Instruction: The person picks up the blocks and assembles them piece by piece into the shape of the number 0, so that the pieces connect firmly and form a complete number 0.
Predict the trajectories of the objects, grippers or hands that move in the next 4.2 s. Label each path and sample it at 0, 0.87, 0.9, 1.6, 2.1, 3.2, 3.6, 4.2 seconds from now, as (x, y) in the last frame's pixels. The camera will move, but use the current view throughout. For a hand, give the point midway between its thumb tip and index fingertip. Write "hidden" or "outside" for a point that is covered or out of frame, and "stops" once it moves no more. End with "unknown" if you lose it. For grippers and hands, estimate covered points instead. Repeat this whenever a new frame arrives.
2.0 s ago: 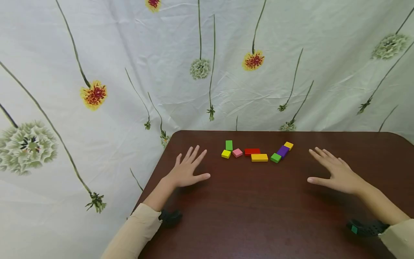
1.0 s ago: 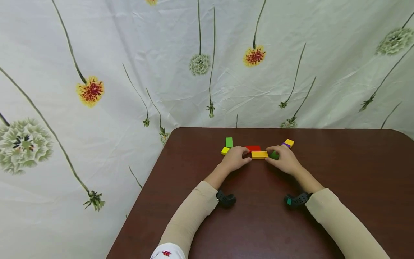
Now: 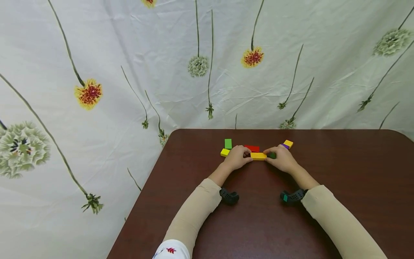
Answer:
long orange-yellow block: (259, 156) (257, 169) (256, 170) (257, 187) stops
left hand: (243, 156) (240, 170) (240, 171) (240, 187) stops
right hand: (256, 156) (255, 171) (255, 171) (255, 188) (256, 186) (267, 156) (267, 157) (268, 160)

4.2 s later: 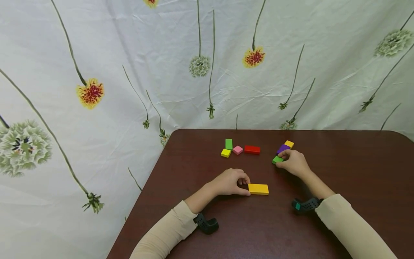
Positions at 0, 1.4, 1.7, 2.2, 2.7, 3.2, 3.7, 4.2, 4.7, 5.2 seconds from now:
small green square block: (278, 160) (275, 179) (273, 181) stops
small bright yellow square block: (226, 153) (226, 153) (226, 153) (226, 153) (226, 153) (226, 153) (226, 153) (226, 153) (230, 157) (239, 170)
left hand: (241, 189) (240, 188) (240, 188) (240, 187) (240, 188) (232, 177) (215, 152) (216, 153) (220, 157) (228, 170)
right hand: (269, 160) (266, 179) (264, 182) (262, 182) (256, 183) stops

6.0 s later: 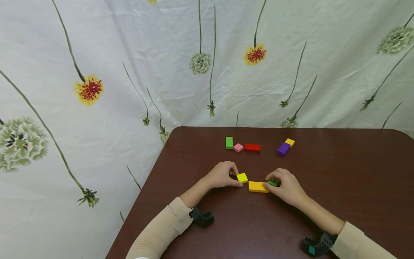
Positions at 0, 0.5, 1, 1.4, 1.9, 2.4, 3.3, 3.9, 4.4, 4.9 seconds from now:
long purple block: (283, 148) (283, 148) (283, 148) (283, 148) (283, 148) (283, 148) (283, 151) (280, 155) (274, 166) (274, 168)
left hand: (231, 180) (232, 181) (241, 181) (242, 184) stops
right hand: (256, 183) (256, 183) (256, 183) (256, 183) (266, 164) (275, 148) (275, 150) (271, 155) (266, 166) (266, 168)

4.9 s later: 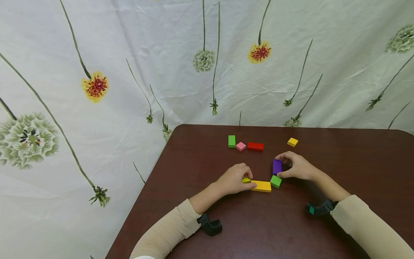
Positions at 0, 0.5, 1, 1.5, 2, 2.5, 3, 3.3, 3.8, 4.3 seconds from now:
long green block: (232, 141) (232, 141) (232, 141) (232, 141) (232, 141) (232, 141) (232, 141) (232, 141) (233, 138) (248, 156)
left hand: (245, 183) (245, 183) (245, 183) (245, 183) (243, 176) (224, 138) (224, 139) (224, 140) (225, 137) (240, 155)

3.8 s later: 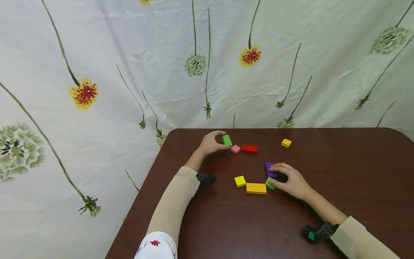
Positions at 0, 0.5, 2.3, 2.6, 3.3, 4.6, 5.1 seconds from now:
long green block: (227, 141) (242, 159) (239, 168) stops
left hand: (219, 140) (235, 157) (229, 168) (226, 164) (233, 175) stops
right hand: (260, 176) (260, 176) (260, 176) (259, 176) (259, 176) (275, 140) (275, 142)

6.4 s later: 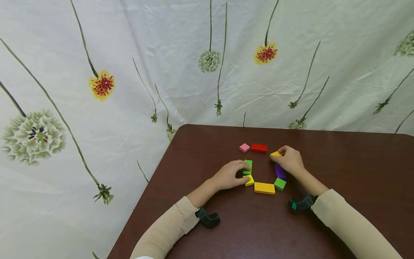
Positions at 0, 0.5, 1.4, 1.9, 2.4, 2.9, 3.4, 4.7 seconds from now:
small pink square block: (245, 147) (245, 147) (245, 147) (245, 147) (245, 147) (245, 147) (246, 150) (252, 158)
left hand: (241, 174) (241, 175) (241, 174) (242, 174) (236, 151) (236, 145) (237, 149) (241, 153)

